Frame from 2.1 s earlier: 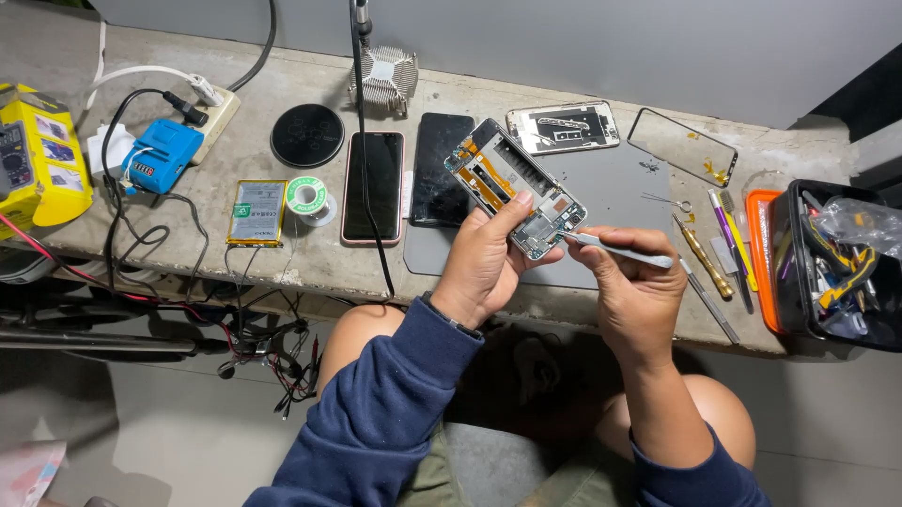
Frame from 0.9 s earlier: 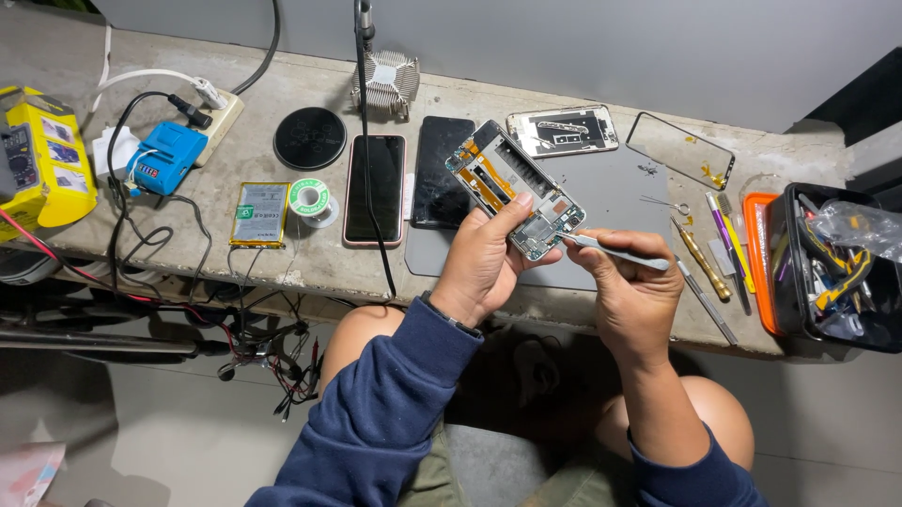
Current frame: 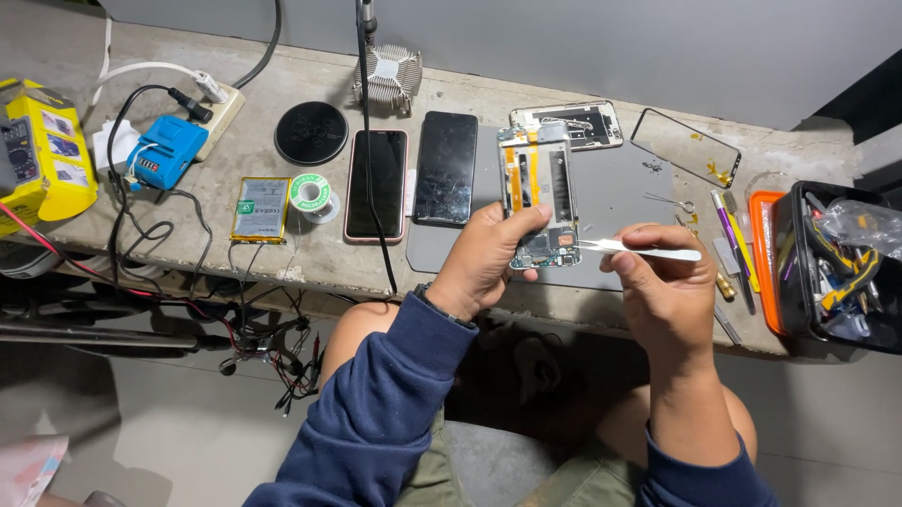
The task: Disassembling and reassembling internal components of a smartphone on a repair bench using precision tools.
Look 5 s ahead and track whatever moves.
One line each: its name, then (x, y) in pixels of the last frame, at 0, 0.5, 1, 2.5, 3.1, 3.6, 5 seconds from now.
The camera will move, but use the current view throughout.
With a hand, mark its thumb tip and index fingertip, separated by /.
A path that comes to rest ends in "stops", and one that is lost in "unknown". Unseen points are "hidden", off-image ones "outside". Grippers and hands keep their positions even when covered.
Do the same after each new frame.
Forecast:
opened smartphone chassis with orange flex cables: (538, 196) (544, 207) (548, 210) (545, 210) (516, 172) (534, 192) (529, 209)
metal tweezers: (638, 249) (584, 266) (590, 274) (590, 273) (619, 235) (622, 247) (635, 245)
left hand: (553, 204)/(548, 214) (558, 212)/(547, 225) (553, 216)/(547, 226) (552, 216)/(539, 225) (539, 183)/(540, 200) (560, 209)/(565, 211) (566, 216)/(561, 211)
right hand: (618, 255)/(636, 242) (573, 280)/(599, 266) (563, 280)/(583, 270) (552, 280)/(571, 270) (616, 234)/(639, 226) (596, 232)/(591, 228) (604, 231)/(600, 227)

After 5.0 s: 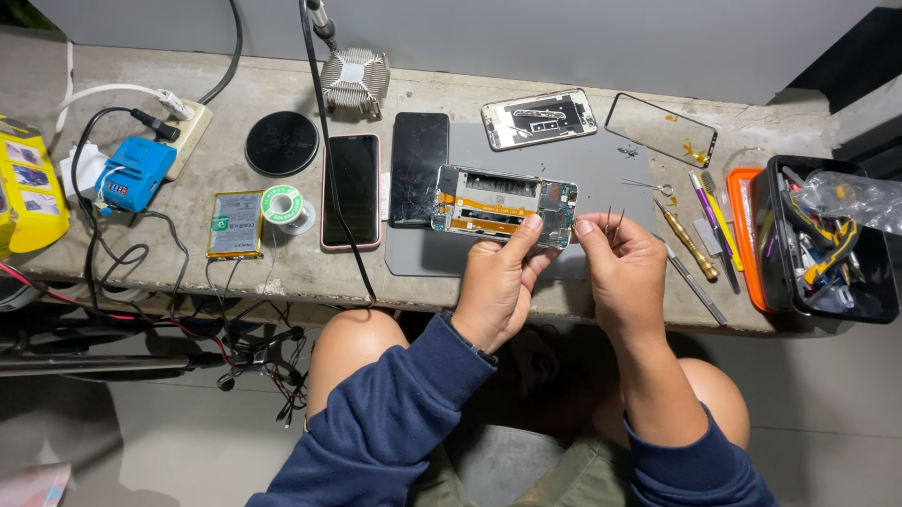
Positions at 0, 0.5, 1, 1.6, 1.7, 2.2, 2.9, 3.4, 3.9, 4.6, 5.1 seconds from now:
opened smartphone chassis with orange flex cables: (505, 206) (506, 206) (508, 208) (506, 204) (512, 206) (521, 212) (528, 214) (521, 207) (531, 214) (497, 196) (542, 211)
metal tweezers: (613, 235) (615, 235) (613, 237) (606, 237) (605, 238) (606, 238) (606, 240) (602, 239) (603, 239) (613, 238) (636, 223)
left hand: (542, 211)/(538, 205) (541, 208)/(543, 208) (537, 212)/(538, 212) (547, 210)/(542, 208) (552, 214)/(550, 210) (561, 221)/(561, 215) (569, 229)/(568, 213) (555, 229)/(553, 220) (574, 230)/(565, 217) (541, 203)/(533, 194) (618, 242)/(591, 217)
right hand: (582, 223)/(578, 219) (583, 225)/(579, 222) (581, 221)/(578, 220) (577, 228)/(578, 221) (578, 229)/(581, 221) (584, 231)/(586, 222) (584, 234)/(583, 226) (583, 234)/(582, 225) (581, 236)/(578, 230) (571, 226)/(576, 211) (608, 216)/(607, 201)

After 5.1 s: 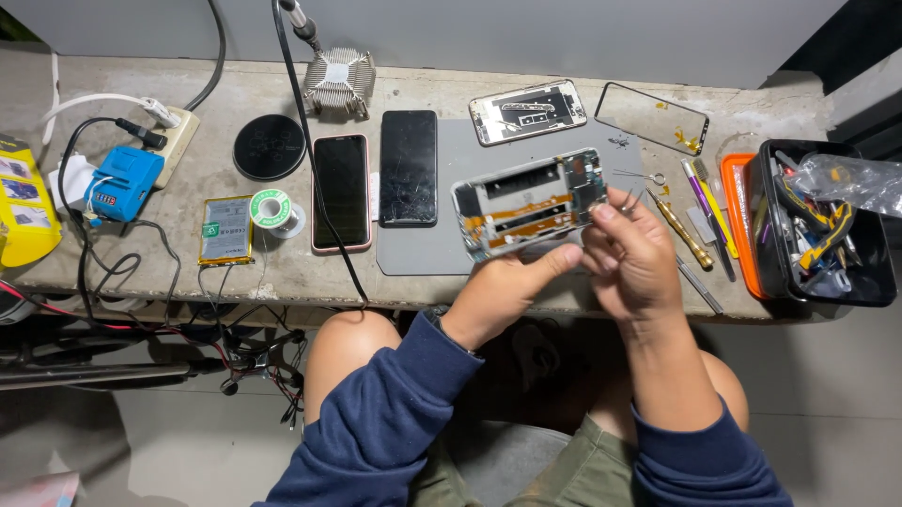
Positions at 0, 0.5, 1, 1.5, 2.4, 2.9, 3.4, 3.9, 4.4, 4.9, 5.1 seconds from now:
opened smartphone chassis with orange flex cables: (530, 204) (533, 267) (544, 284) (545, 284) (534, 280) (526, 270) (526, 272) (526, 273) (528, 273) (529, 280) (531, 284)
metal tweezers: (624, 213) (622, 219) (618, 222) (631, 211) (632, 214) (607, 207) (594, 225) (590, 230) (591, 230) (604, 217) (608, 213)
left hand: (606, 233)/(580, 208) (526, 211)/(540, 197) (560, 255)/(571, 210) (557, 254)/(558, 205) (544, 253)/(546, 206) (534, 246)/(533, 197) (535, 250)/(535, 199) (538, 252)/(537, 200) (539, 252)/(538, 200) (540, 256)/(539, 202) (545, 259)/(540, 206)
right hand: (596, 206)/(595, 192) (592, 227)/(580, 215) (586, 223)/(578, 215) (633, 204)/(651, 174) (632, 229)/(619, 187) (596, 208)/(593, 190) (557, 224)/(571, 219) (552, 223)/(563, 222) (553, 221)/(563, 222) (570, 215)/(583, 209) (574, 212)/(591, 204)

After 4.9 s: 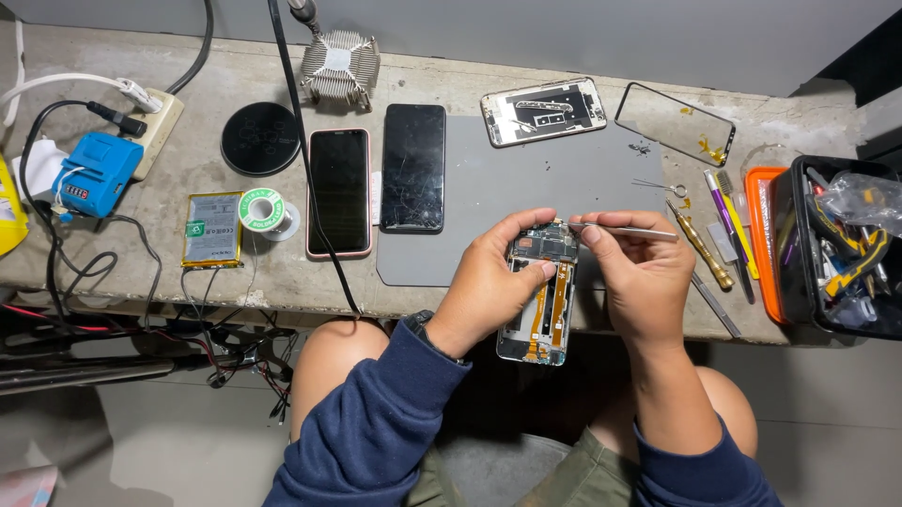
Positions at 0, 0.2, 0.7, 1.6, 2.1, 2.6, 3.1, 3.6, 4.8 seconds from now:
metal tweezers: (623, 230) (627, 226) (613, 241) (605, 249) stops
right hand: (586, 225)/(601, 220) (590, 223)/(608, 214) (569, 237)/(587, 235) stops

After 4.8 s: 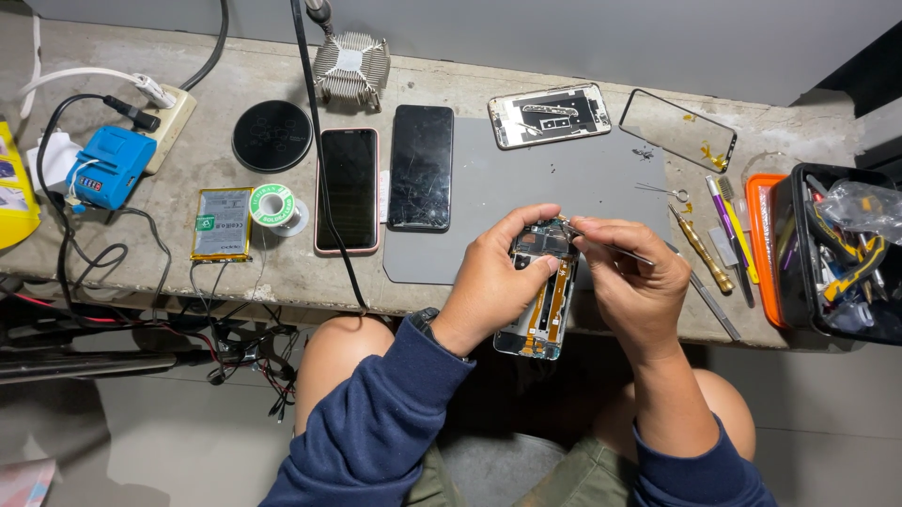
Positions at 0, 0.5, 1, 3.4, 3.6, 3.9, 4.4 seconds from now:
opened smartphone chassis with orange flex cables: (536, 287) (536, 287) (536, 288) (545, 268) (550, 272) (540, 256) (535, 250)
metal tweezers: (612, 246) (618, 243) (616, 245) hidden outside (732, 253) (714, 256)
left hand: (552, 260)/(557, 204) (553, 259)/(558, 203) (552, 260)/(558, 204) (556, 246)/(535, 185) (567, 249)/(550, 196) (558, 234)/(533, 181) (560, 230)/(524, 180)

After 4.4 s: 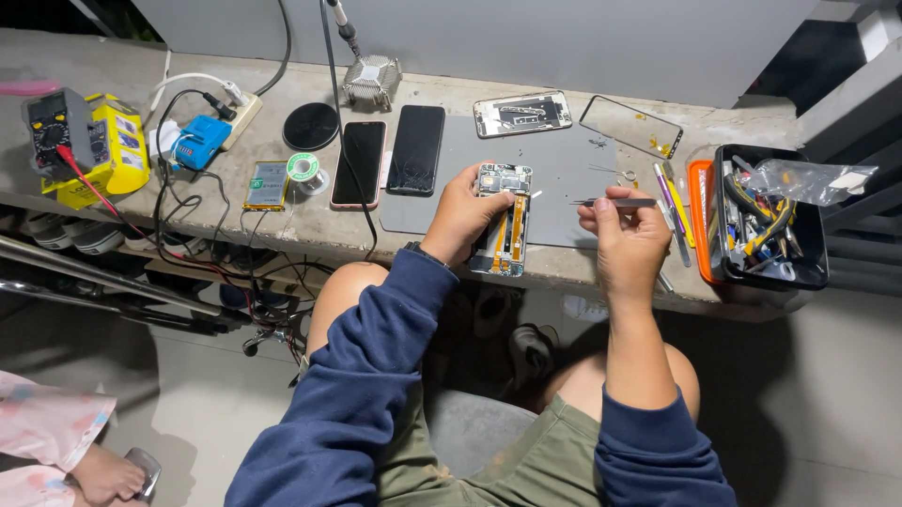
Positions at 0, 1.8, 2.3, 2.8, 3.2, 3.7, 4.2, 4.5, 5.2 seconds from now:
opened smartphone chassis with orange flex cables: (500, 220) (499, 224) (501, 218) (491, 216) (485, 214) (487, 214) (486, 212) (490, 213) (484, 205)
metal tweezers: (617, 203) (567, 218) (567, 218) (567, 218) (567, 218) (567, 218) hidden hidden hidden
left hand: (516, 199)/(494, 164) (510, 200)/(501, 174) (496, 210)/(494, 168) (483, 209)/(485, 166) (480, 213)/(483, 167) (480, 209)/(477, 168) (478, 208)/(472, 165) (481, 208)/(476, 165) (477, 202)/(468, 161)
right hand: (603, 200)/(609, 191) (546, 284)/(529, 285) unknown

